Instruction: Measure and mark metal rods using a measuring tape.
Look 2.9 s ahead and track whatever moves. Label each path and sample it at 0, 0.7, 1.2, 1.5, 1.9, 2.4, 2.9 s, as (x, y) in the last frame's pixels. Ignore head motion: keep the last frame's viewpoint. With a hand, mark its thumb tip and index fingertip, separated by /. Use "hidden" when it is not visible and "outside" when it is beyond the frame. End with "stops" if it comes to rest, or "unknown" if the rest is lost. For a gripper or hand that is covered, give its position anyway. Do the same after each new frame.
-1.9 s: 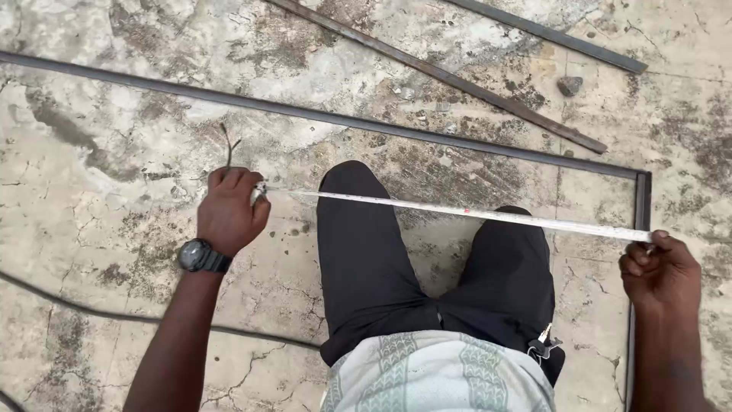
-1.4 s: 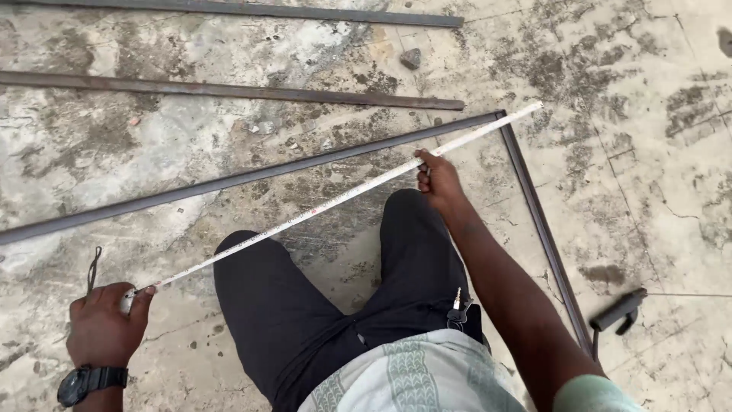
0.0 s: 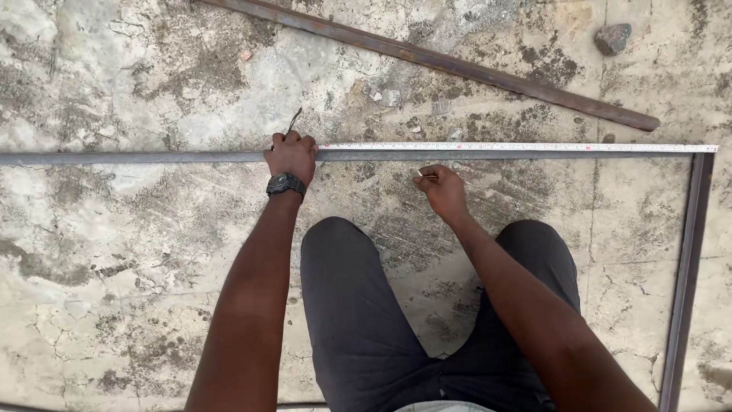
green and white tape measure: (302, 145) (279, 150) (278, 152) (279, 151) (279, 150) (280, 146) (275, 174)
small white chalk piece: (420, 174) (328, 159) (330, 156) (329, 154) (330, 174) (383, 213) (494, 258)
left hand: (314, 148)/(312, 146) (287, 151)/(287, 154) (289, 153)/(287, 152) (291, 152)/(287, 150) (290, 151)/(290, 150) (291, 148)/(291, 146) (294, 174)/(285, 171)
right hand: (419, 180)/(423, 171) (330, 165)/(331, 159) (330, 161)/(333, 157) (331, 161)/(333, 157) (332, 171)/(333, 167) (386, 217)/(388, 214) (499, 266)/(499, 256)

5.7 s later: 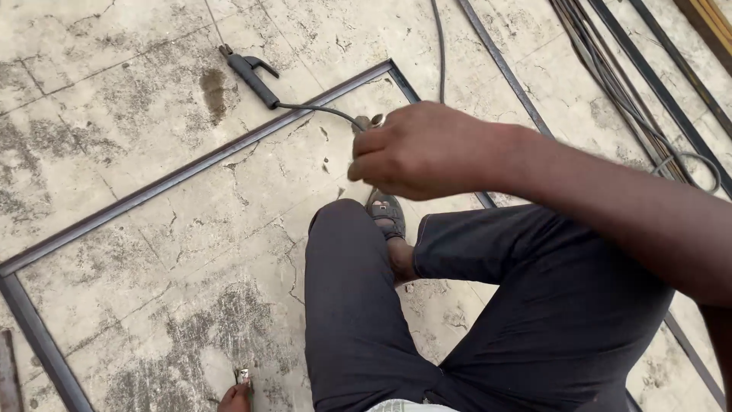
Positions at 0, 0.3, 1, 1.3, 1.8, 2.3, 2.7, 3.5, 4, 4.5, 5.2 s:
green and white tape measure: (242, 379) (238, 359) (555, 231) (560, 290) (615, 388) (550, 312) (557, 313) (594, 345) (596, 353) (583, 348) (581, 348)
small white chalk piece: hidden hidden hidden hidden hidden hidden hidden hidden (575, 309) (550, 294) (547, 295)
left hand: (249, 374)/(251, 384) (251, 358)/(252, 362) (551, 206)/(552, 218) (534, 258)/(533, 271) (379, 139)/(383, 145) (433, 159)/(431, 162) (448, 171)/(443, 172) (542, 345)/(560, 331) (545, 340)/(558, 325) (541, 339)/(546, 333) (539, 342)/(543, 333)
right hand: (365, 181)/(354, 170) (597, 131)/(580, 126) (562, 275)/(578, 231) (546, 297)/(555, 283) (584, 403)/(582, 380) (538, 321)/(537, 308) (547, 322)/(545, 310) (579, 352)/(588, 340) (574, 320)/(574, 311) (553, 297)/(553, 296) (550, 298)/(551, 299)

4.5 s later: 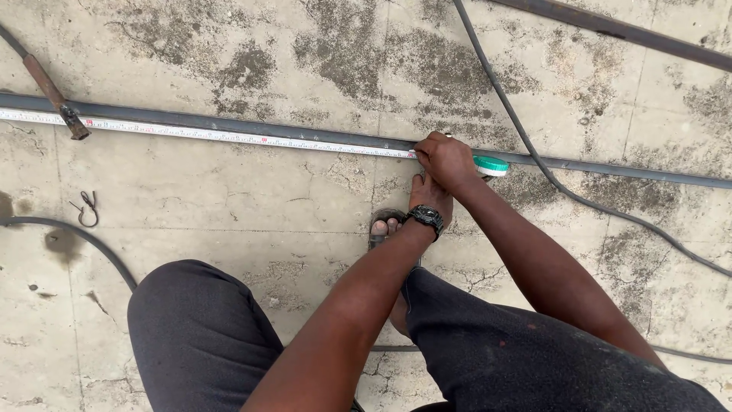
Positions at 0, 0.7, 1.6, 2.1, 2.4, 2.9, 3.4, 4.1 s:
green and white tape measure: (491, 165) (490, 166) (493, 165) (494, 164) (500, 167) (463, 179) (428, 179) (400, 159)
small white chalk piece: (412, 151) (414, 150) (415, 144) (415, 151) (438, 146) hidden hidden hidden
left hand: (444, 197)/(448, 181) (445, 200)/(447, 181) (446, 199)/(448, 182) (445, 198)/(448, 182) (446, 202)/(450, 174) (445, 218)/(442, 191) (347, 234)/(335, 195) (348, 219)/(322, 180)
right hand: (417, 153)/(417, 150) (417, 152)/(421, 150) (420, 153)/(423, 150) (420, 156)/(423, 153) (439, 154)/(444, 150) (467, 199)/(470, 169) (422, 204)/(418, 188) (387, 186)/(388, 168)

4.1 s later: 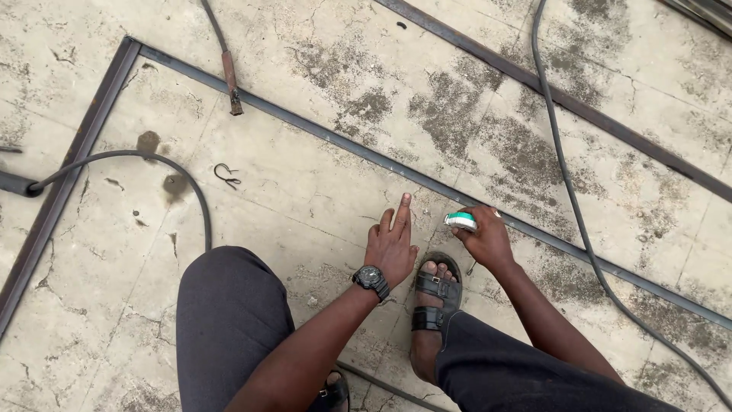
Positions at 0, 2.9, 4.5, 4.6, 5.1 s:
green and white tape measure: (461, 221) (461, 121) stops
long grey welding cable: (568, 189) (599, 305) (660, 290) (666, 283) (725, 233)
left hand: (412, 249)/(404, 209) (294, 200)/(260, 198) (347, 193)/(327, 175) (404, 178)/(386, 155) (480, 126)/(472, 112)
right hand: (455, 233)/(460, 218) (654, 353)/(652, 351) (618, 369)/(643, 383) (621, 365)/(633, 377) outside

